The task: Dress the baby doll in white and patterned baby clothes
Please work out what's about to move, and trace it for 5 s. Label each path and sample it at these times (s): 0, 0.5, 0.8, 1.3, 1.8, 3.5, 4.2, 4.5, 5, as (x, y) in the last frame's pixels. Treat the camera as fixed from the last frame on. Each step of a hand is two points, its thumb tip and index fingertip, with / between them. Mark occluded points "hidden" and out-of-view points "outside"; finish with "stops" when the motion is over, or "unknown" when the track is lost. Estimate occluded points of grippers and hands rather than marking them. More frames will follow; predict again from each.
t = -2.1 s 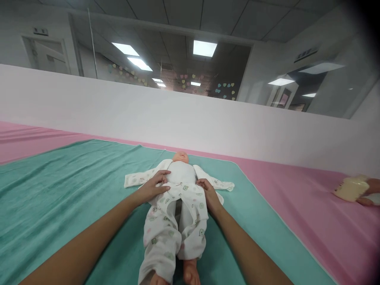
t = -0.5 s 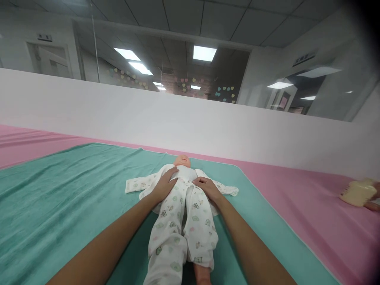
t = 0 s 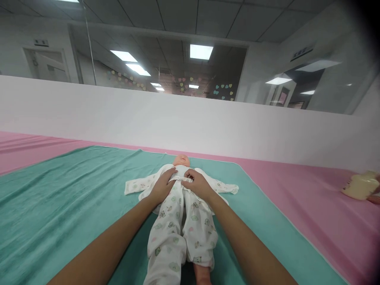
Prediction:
white patterned baby pants: (182, 222) (186, 220) (186, 221) (185, 218) (181, 215) (185, 215) (182, 217) stops
left hand: (174, 180)/(178, 171) (172, 182)/(181, 174) (173, 179)/(173, 166) (176, 178)/(177, 169) (171, 172)/(173, 170) (175, 181)/(179, 181) (173, 182)/(174, 179) (171, 182)/(173, 179) (169, 182)/(173, 182)
right hand: (185, 182)/(187, 180) (198, 181)/(198, 178) (198, 184)/(197, 174) (196, 184)/(192, 173) (197, 181)/(195, 175) (196, 183)/(191, 178) (193, 186)/(191, 174) (193, 184)/(190, 174) (195, 181)/(191, 177)

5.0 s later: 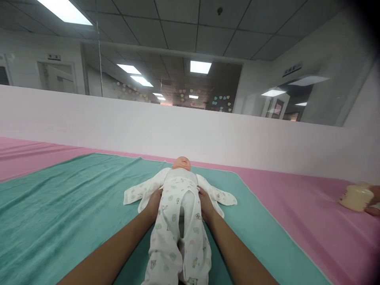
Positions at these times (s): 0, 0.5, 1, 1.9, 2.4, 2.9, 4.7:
left hand: (168, 190)/(172, 191) (164, 190)/(165, 187) (165, 187)/(166, 185) (164, 182)/(164, 186) (162, 185)/(163, 184) (161, 189)/(163, 188) (172, 177)/(168, 183)
right hand: (193, 190)/(189, 186) (200, 194)/(194, 192) (201, 190)/(196, 189) (189, 180)/(191, 185) (194, 183)/(193, 186) (197, 193)/(196, 199) (196, 186)/(192, 184)

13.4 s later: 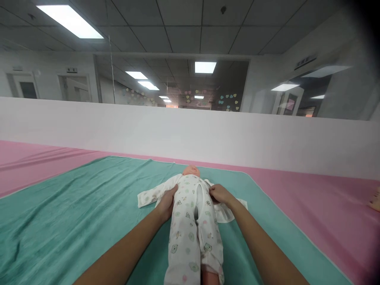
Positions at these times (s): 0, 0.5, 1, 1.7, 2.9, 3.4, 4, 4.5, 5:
white patterned baby pants: (194, 226) (194, 224) (195, 231) (190, 235) (192, 227) (189, 229) (192, 225) (194, 223) (194, 219)
right hand: (211, 192)/(210, 194) (187, 179)/(185, 178) (179, 175)/(181, 176) (194, 231)/(185, 217) outside outside (226, 279)/(221, 277) (226, 276)/(226, 267) (228, 266)/(227, 262)

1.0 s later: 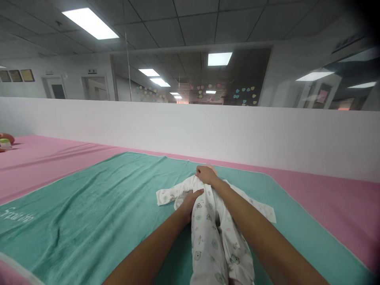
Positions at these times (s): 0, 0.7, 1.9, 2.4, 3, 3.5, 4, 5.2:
white patterned baby pants: (215, 234) (218, 246) (228, 239) (226, 243) (228, 238) (235, 239) (232, 233) (235, 235)
right hand: (197, 174)/(199, 176) (221, 239)/(210, 222) outside outside outside outside outside/(267, 283) outside

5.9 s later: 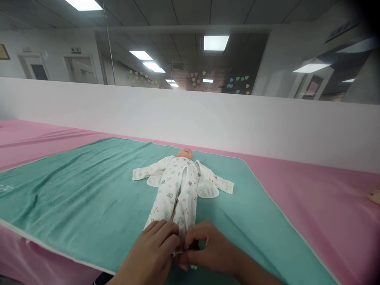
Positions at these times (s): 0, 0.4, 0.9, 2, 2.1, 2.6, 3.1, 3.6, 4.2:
white patterned baby pants: (177, 199) (173, 204) (176, 200) (169, 201) stops
white patterned baby shirt: (204, 176) (204, 176) (204, 176) (203, 175) (201, 174) (197, 172) (195, 172) (179, 166) (180, 171)
left hand: (166, 250)/(179, 251) (162, 205)/(169, 208) (184, 157)/(182, 157) (166, 169)/(169, 164) (165, 170)/(170, 165) (168, 165)/(167, 170) (171, 169)/(170, 173) (170, 167)/(167, 176) (166, 184)/(164, 187)
right hand: (180, 262)/(186, 265) (186, 243)/(189, 252) (189, 210)/(188, 196) (212, 185)/(216, 185) (211, 183)/(214, 187) (209, 185)/(215, 188) (204, 172)/(202, 173) (177, 189)/(171, 182) (197, 185)/(198, 190)

